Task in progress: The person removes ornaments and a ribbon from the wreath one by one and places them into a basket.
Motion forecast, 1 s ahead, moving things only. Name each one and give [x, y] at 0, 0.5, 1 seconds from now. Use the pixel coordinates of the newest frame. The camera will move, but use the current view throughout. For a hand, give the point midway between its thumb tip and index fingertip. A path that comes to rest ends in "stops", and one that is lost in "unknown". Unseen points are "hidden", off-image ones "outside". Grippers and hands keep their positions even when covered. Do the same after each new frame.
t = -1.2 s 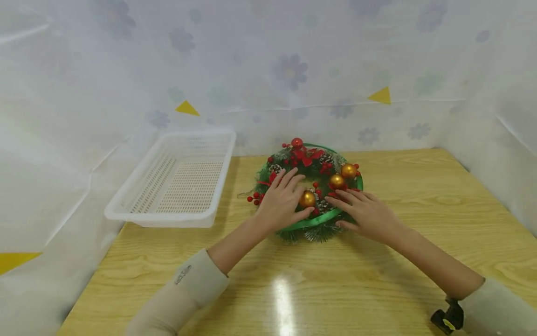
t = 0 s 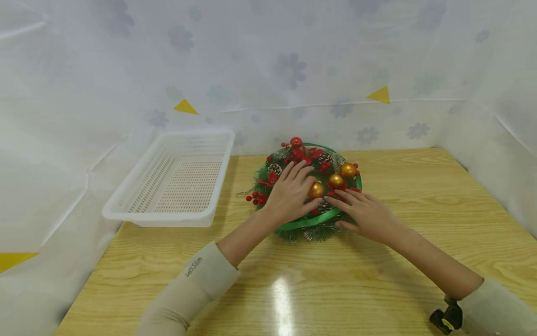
gold ball ornament: [316, 189] [322, 189] [304, 174]
left hand: [319, 191] [325, 190] [306, 173]

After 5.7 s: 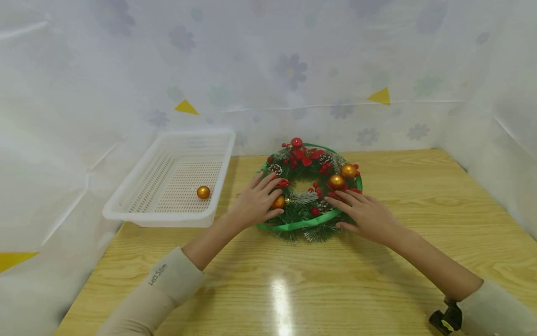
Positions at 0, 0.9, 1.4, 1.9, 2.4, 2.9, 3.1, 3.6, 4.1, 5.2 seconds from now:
gold ball ornament: [279, 202] [287, 198] [292, 195] [302, 191] [305, 186] [286, 174] [268, 167] [219, 161] [195, 167] [191, 186]
left hand: [284, 201] [293, 198] [298, 196] [307, 192] [309, 186] [290, 174] [274, 167] [226, 161] [200, 169] [195, 186]

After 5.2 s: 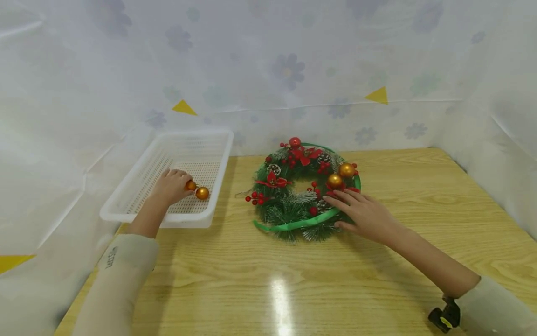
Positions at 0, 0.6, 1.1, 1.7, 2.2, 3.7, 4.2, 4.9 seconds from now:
gold ball ornament: [190, 186] [191, 193] [195, 199] stops
left hand: [194, 186] [195, 191] [196, 179] [261, 173] [315, 213] [288, 217] [315, 219] [308, 216]

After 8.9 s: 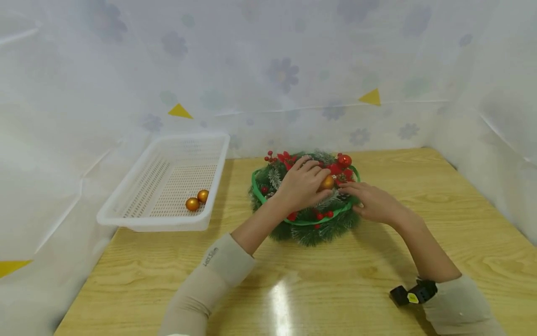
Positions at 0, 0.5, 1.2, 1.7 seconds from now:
gold ball ornament: [327, 182] [325, 177] [324, 175] [279, 166]
left hand: [333, 183] [332, 178] [329, 175] [285, 166]

